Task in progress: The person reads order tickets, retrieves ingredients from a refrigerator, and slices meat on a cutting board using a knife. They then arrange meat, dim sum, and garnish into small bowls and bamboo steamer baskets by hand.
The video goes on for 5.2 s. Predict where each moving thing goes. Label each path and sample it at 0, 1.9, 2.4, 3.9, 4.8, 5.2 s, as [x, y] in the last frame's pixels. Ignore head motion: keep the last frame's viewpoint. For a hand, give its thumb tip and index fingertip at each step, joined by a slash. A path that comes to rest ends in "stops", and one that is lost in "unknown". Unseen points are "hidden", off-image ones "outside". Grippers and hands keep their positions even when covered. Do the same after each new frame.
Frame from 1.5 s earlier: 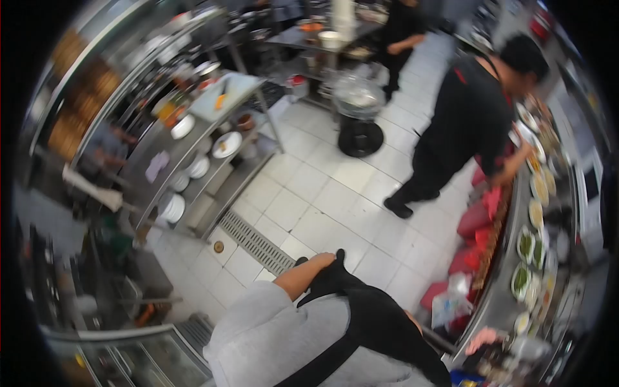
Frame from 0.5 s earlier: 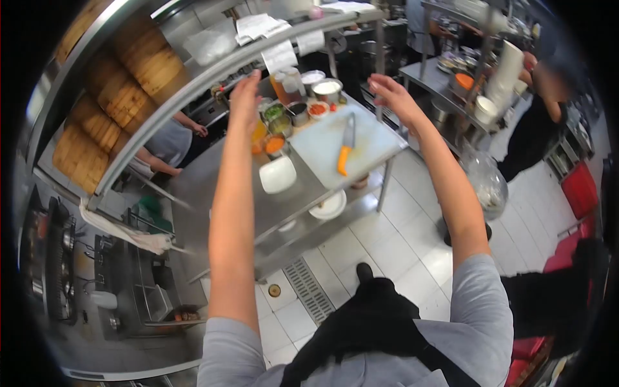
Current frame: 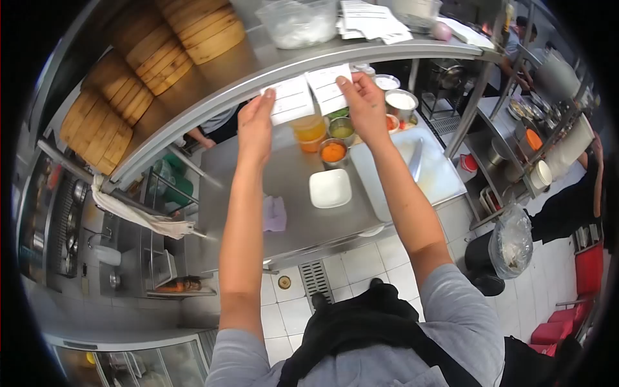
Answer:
glass refrigerator door: [126, 368] [126, 368] outside hidden hidden hidden
bamboo steamer with pinkish dumplings: hidden hidden hidden [86, 369] [225, 138] [225, 138]
purple cleaning cloth: [274, 214] [274, 214] [274, 214] [274, 214] [247, 204] [274, 190]
left hand: [272, 87]/[285, 88] [66, 340]/[64, 345] unknown
right hand: [342, 76]/[340, 79] [238, 315]/[241, 313] [135, 330]/[128, 326] [97, 375]/[88, 364] [228, 211]/[229, 192] [272, 195]/[278, 179]

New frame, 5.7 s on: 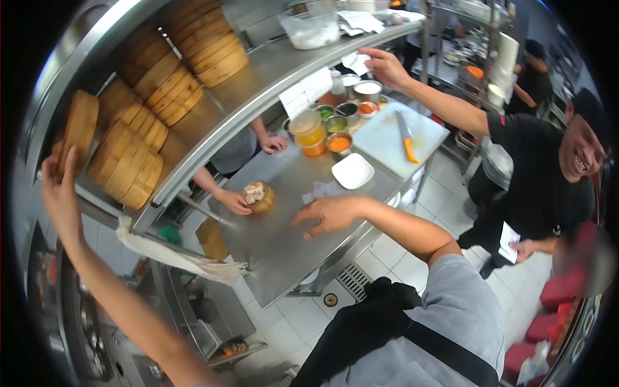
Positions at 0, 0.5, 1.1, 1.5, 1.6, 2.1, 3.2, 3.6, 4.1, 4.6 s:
bamboo steamer with dark perforated base: [77, 134] [272, 243] [297, 229] stops
round perforated steamer liner: hidden hidden hidden hidden hidden [303, 210] hidden hidden hidden [300, 231]
carrot slices: hidden hidden hidden hidden hidden hidden hidden [343, 145] [308, 191] [298, 229]
left hand: [70, 154]/[62, 153] [278, 267]/[262, 261] [298, 255]/[282, 251] [286, 254]/[277, 251] [283, 259]/[273, 256] [297, 260]/[282, 251] [329, 145]/[328, 139] [340, 145]/[340, 143] [310, 192]/[308, 192] [290, 232]/[287, 232]
right hand: [310, 234]/[298, 220] outside [366, 6]/[364, 4] outside outside [299, 203]/[296, 192] outside [447, 131]/[442, 126] [338, 141]/[335, 141] [337, 148]/[336, 147]

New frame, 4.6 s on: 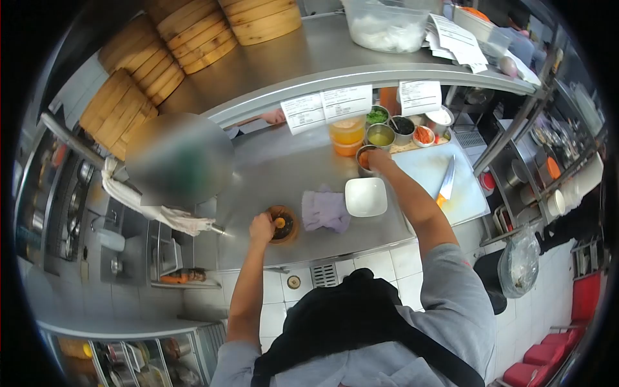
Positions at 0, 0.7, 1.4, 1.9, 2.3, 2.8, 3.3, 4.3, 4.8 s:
carrot slice: hidden [370, 153] [279, 223] [271, 237] stops
metal plate with white slabs: hidden hidden hidden [112, 383] [113, 381] outside [91, 370] stops
left hand: [272, 221]/[270, 219] [268, 228]/[269, 221] [269, 229]/[266, 223] [126, 383]/outside [118, 385]/outside unknown
right hand: [369, 158]/[370, 156] [367, 148]/[365, 146] [282, 221]/[280, 215] [172, 340]/[169, 336] [128, 382]/[127, 381] [116, 371]/[112, 368] [115, 374]/[113, 371] [117, 371]/[114, 368] [103, 359]/[103, 361]

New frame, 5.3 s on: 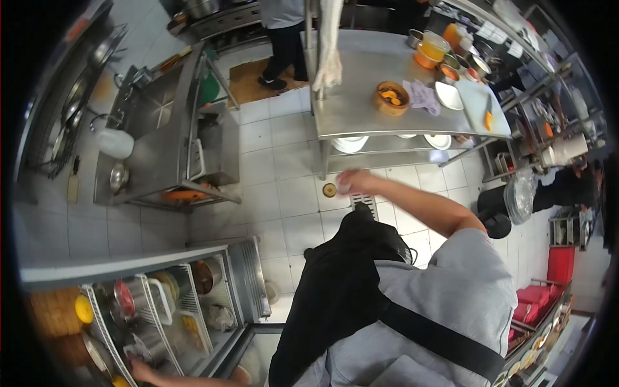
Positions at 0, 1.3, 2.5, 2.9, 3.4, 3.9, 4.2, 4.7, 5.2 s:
purple cleaning cloth: [422, 97] [422, 97] [422, 97] [422, 97] [422, 97] [422, 115] [416, 112] [393, 107] [385, 106]
bamboo steamer with dark perforated base: [392, 98] [392, 98] [394, 95] [381, 85] [355, 50] stops
white dumpling: [342, 186] [385, 95] [385, 95] [376, 82] [351, 45] stops
white dumpling: hidden [410, 101] [398, 94] [377, 71] [355, 49] stops
white dumpling: hidden [394, 102] [401, 97] [388, 85] [360, 47] stops
left hand: [124, 351]/[127, 352] [391, 106]/[385, 102] [392, 106]/[393, 98] [362, 142]/[359, 134] [369, 205]/[363, 199] [336, 189]/[332, 183] [324, 209]/[322, 206] [360, 49]/[342, 40] [301, 30]/[301, 20]
right hand: [340, 186]/[338, 181] [412, 100]/[405, 93] [401, 96]/[393, 82] [379, 99]/[373, 81] [355, 57]/[357, 43] [394, 112]/[399, 99] [405, 119]/[410, 107] [405, 96]/[400, 88] [510, 80]/[504, 72]

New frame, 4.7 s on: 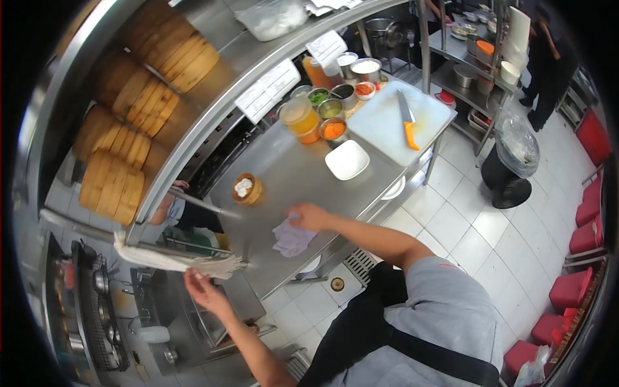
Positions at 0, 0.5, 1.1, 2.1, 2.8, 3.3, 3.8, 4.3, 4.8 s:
piece of roasted meat: hidden hidden hidden [277, 372] [292, 218] [297, 199] [254, 208] stops
larger piece of roasted meat: hidden hidden hidden hidden hidden [249, 349] [290, 201] [273, 224] [273, 224]
left hand: [196, 274]/[187, 269] [174, 262]/[169, 252] [294, 337]/[289, 339] outside outside [271, 357]/[270, 355] [303, 216]/[295, 205] [157, 353]/[156, 351] [101, 334]/[100, 337]
right hand: [291, 222]/[288, 211] [375, 76]/[365, 72] [310, 321]/[310, 322] [290, 366]/[293, 364] [308, 206]/[316, 187] [316, 192]/[312, 180] [314, 217]/[310, 209] [294, 230]/[293, 219] [183, 330]/[186, 323]

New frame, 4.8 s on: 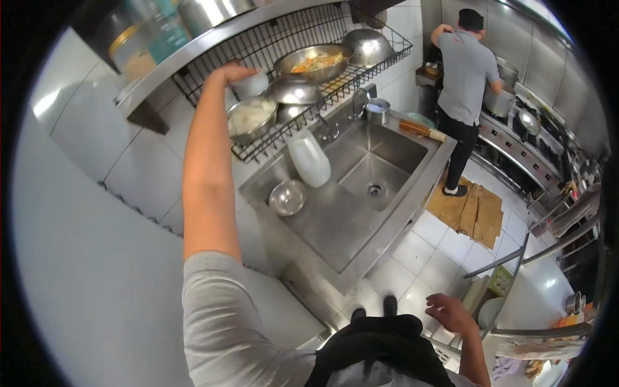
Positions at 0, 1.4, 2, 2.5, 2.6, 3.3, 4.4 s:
small round white bowl: [251, 89] [251, 82] [323, 61] [325, 65] [349, 82] hidden [513, 364]
stack of small white bowls: [248, 81] [246, 73] [324, 51] [239, 49] [210, 78] hidden hidden
left hand: [263, 71]/[245, 66] [255, 80]/[248, 56] [328, 72]/[332, 36] [253, 63]/[244, 39] [227, 85]/[213, 62] unknown
right hand: [428, 310]/[430, 300] [422, 222]/[418, 215] [340, 37]/[317, 41] [340, 55]/[320, 56] [367, 77]/[344, 75] unknown

